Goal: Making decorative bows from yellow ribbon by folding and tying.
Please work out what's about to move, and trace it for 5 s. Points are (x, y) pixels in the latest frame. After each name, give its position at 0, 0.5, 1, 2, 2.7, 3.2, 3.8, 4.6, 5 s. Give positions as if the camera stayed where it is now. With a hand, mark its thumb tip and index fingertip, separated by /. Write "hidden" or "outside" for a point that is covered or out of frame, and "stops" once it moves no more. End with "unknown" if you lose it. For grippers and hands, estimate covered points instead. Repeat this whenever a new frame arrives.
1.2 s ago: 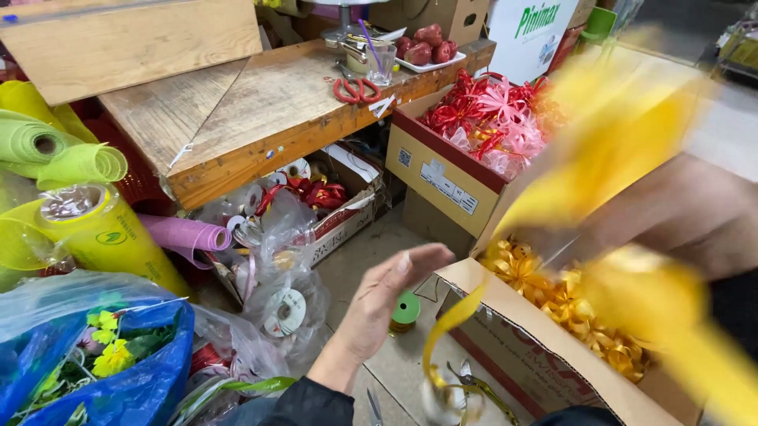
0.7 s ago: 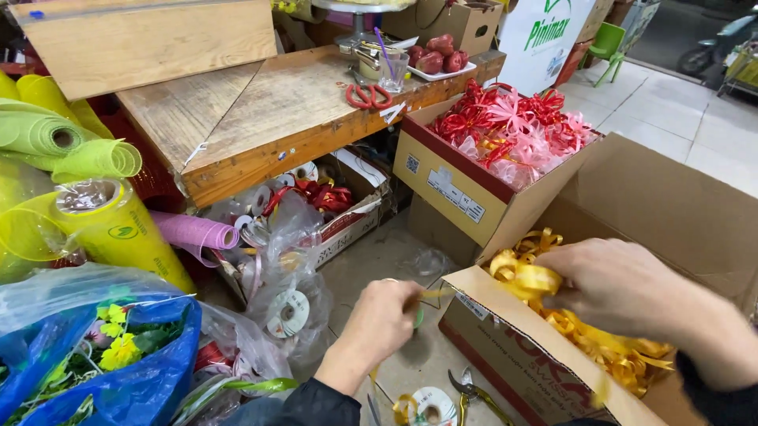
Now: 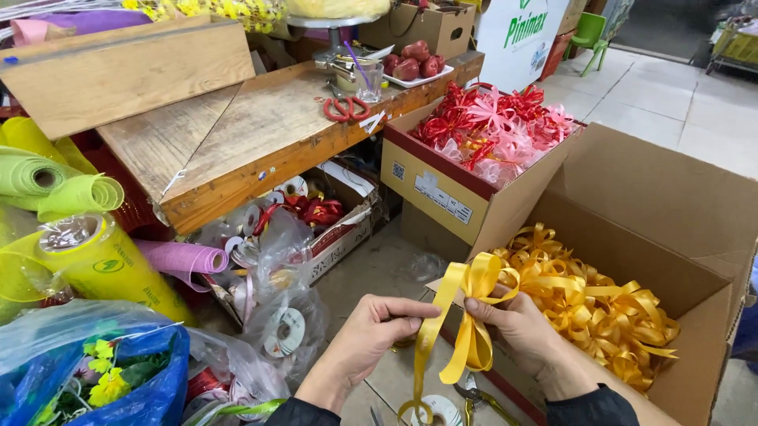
yellow ribbon bow: (476, 302) (463, 308) (459, 312) (464, 315) (484, 318) (481, 320) (464, 320) (456, 330) (532, 286)
left hand: (420, 323)/(440, 310) (434, 329)/(435, 291) (434, 327)/(437, 290) (435, 343)/(444, 277) (425, 321)/(439, 317) (427, 314)/(431, 304) (437, 330)/(442, 302) (441, 336)/(446, 302) (416, 301)/(425, 274)
right hand: (466, 303)/(461, 295) (460, 307)/(452, 297) (457, 307)/(445, 294) (448, 312)/(446, 303) (471, 311)/(464, 306) (467, 314)/(461, 309) (456, 317)/(451, 305) (442, 319)/(435, 313) (494, 299)/(485, 267)

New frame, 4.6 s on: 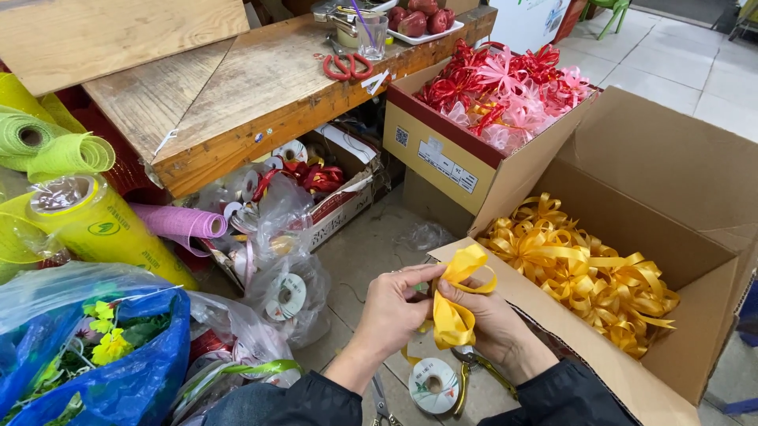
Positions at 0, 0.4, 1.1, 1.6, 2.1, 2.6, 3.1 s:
yellow ribbon bow: (457, 296) (540, 251) (554, 254) (468, 270) (468, 278) (460, 276) (460, 279)
left hand: (441, 301)/(448, 268) (418, 266)/(427, 238) (414, 290)/(423, 270) (425, 278)/(431, 250) (436, 286)/(439, 255) (430, 285)/(441, 256) (432, 294)/(450, 253)
right hand: (443, 285)/(436, 279) (499, 264)/(491, 232) (549, 274)/(565, 257) (458, 268)/(449, 260) (466, 267)/(453, 254) (453, 274)/(448, 258) (445, 275)/(442, 263)

